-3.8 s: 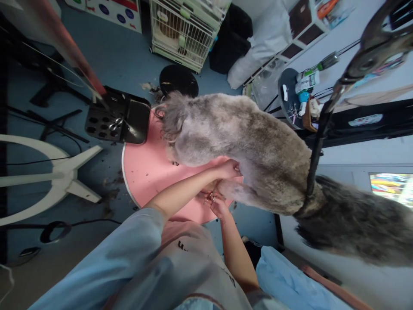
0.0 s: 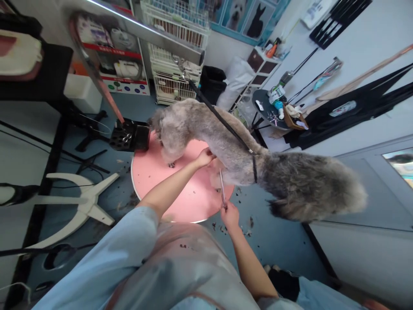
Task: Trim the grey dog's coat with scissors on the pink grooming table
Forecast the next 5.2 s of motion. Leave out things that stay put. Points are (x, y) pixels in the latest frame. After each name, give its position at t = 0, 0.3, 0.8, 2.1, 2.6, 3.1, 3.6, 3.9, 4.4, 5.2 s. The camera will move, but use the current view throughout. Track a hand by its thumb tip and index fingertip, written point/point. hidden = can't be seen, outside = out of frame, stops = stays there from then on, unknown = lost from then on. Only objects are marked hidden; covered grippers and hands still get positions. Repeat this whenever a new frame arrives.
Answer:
silver grooming scissors: (224, 202) (227, 207) (211, 202) (233, 180) (231, 180) (225, 185) (223, 187) (223, 188) (224, 191) (218, 193)
purple metal grooming comb: (222, 187) (222, 193) (201, 197) (209, 202) stops
right hand: (222, 209)/(219, 203) (230, 211)/(225, 204) (213, 207)/(216, 211) (245, 187)/(236, 186) (240, 187)/(231, 186) (233, 192)/(225, 190) (230, 192)/(222, 192) (228, 193)/(221, 194) (230, 198)/(224, 198) (225, 201)/(218, 199)

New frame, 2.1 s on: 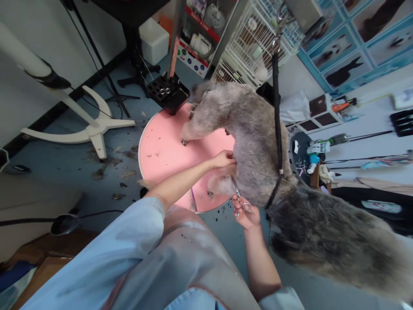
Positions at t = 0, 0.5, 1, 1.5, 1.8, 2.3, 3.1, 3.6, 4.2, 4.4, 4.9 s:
silver grooming scissors: (237, 192) (233, 191) (224, 191) (221, 192) (219, 193) (217, 197) (211, 195) (209, 187) (220, 184) (219, 185) (217, 187)
left hand: (236, 162)/(237, 162) (235, 162)/(236, 162) (235, 162)/(235, 162) (234, 161)/(235, 162) (235, 162)/(234, 162) (234, 162)/(233, 162) (236, 153)/(234, 148) unknown
right hand: (245, 206)/(236, 199) (238, 203)/(230, 197) (228, 203)/(220, 196) (225, 202)/(216, 196) (222, 201)/(214, 197) (219, 207)/(213, 203) (213, 206)/(207, 200) (208, 195)/(203, 190) (219, 197)/(214, 190) (218, 194)/(212, 188) (214, 197)/(211, 191)

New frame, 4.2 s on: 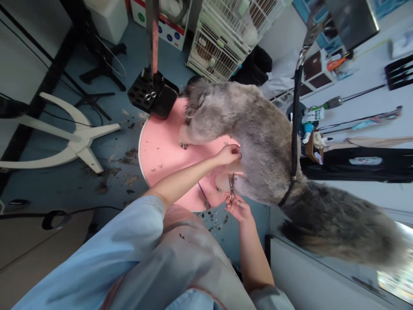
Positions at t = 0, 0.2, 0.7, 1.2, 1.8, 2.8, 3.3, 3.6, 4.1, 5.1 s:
silver grooming scissors: (232, 189) (231, 190) (229, 191) (225, 191) (221, 190) (215, 193) (215, 196) (204, 199) (211, 199) (230, 197)
purple metal grooming comb: (204, 195) (204, 195) (204, 195) (204, 195) (204, 195) (204, 195) (204, 195) (204, 195) (205, 194) (219, 185)
left hand: (240, 156)/(239, 155) (240, 156)/(239, 155) (239, 156)/(238, 156) (239, 157)/(238, 156) (239, 157)/(238, 156) (240, 157)/(237, 156) (239, 157)/(238, 156) (241, 159)/(240, 156) (244, 169)/(242, 168) unknown
right hand: (234, 203)/(227, 196) (232, 200)/(225, 194) (229, 202)/(224, 195) (228, 200)/(221, 194) (222, 197)/(216, 192) (214, 203)/(211, 197) (215, 205)/(212, 202) (206, 204)/(208, 201) (219, 212)/(217, 208) (220, 193)/(219, 190)

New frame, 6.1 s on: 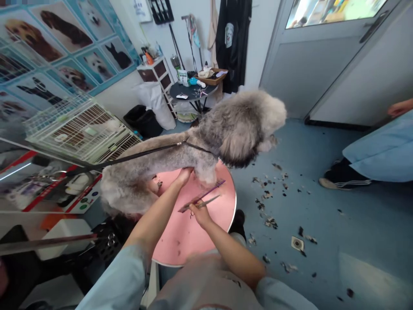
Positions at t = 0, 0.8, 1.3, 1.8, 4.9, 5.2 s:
silver grooming scissors: (206, 202) (205, 192) (205, 196) (205, 212) hidden (202, 193)
purple metal grooming comb: (201, 196) (204, 188) (202, 192) (200, 207) (209, 206) (209, 206)
left hand: (193, 168)/(195, 167) (195, 168)/(198, 166) (194, 169)/(197, 166) (192, 172)/(195, 170) (195, 172)/(194, 175) (195, 173)/(194, 176)
right hand: (191, 201)/(194, 200) (193, 195)/(195, 195) (192, 199)/(195, 199) (191, 209)/(194, 210) unknown

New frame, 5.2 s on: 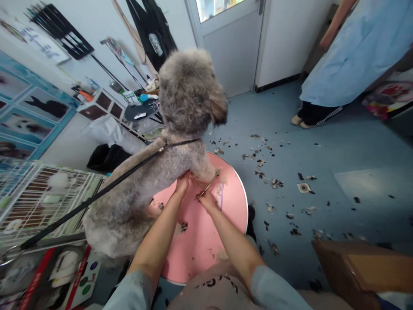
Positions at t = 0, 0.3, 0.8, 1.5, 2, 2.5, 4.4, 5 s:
silver grooming scissors: (206, 189) (200, 189) (196, 185) (196, 188) (199, 188) (199, 189) (213, 182) (216, 182)
right hand: (198, 197)/(199, 194) (195, 193)/(197, 189) (191, 190)/(195, 185) (192, 192)/(193, 188) (195, 192)/(197, 188) (196, 194)/(198, 190) (211, 195)/(211, 189) (217, 195)/(215, 189)

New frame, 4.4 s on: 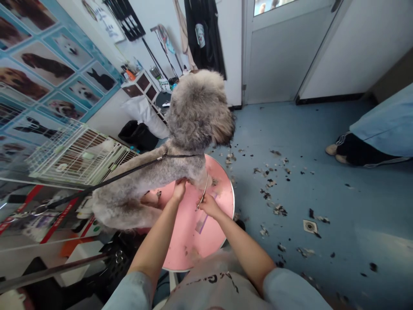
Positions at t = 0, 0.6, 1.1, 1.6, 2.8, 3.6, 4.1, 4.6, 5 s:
silver grooming scissors: (204, 193) (207, 194) (210, 192) (210, 191) (198, 191) (195, 191) (187, 191) (186, 191) (190, 189)
right hand: (197, 205)/(200, 199) (203, 207)/(204, 200) (205, 206)/(207, 202) (205, 204)/(207, 201) (190, 198)/(193, 193) (186, 196)/(189, 192) stops

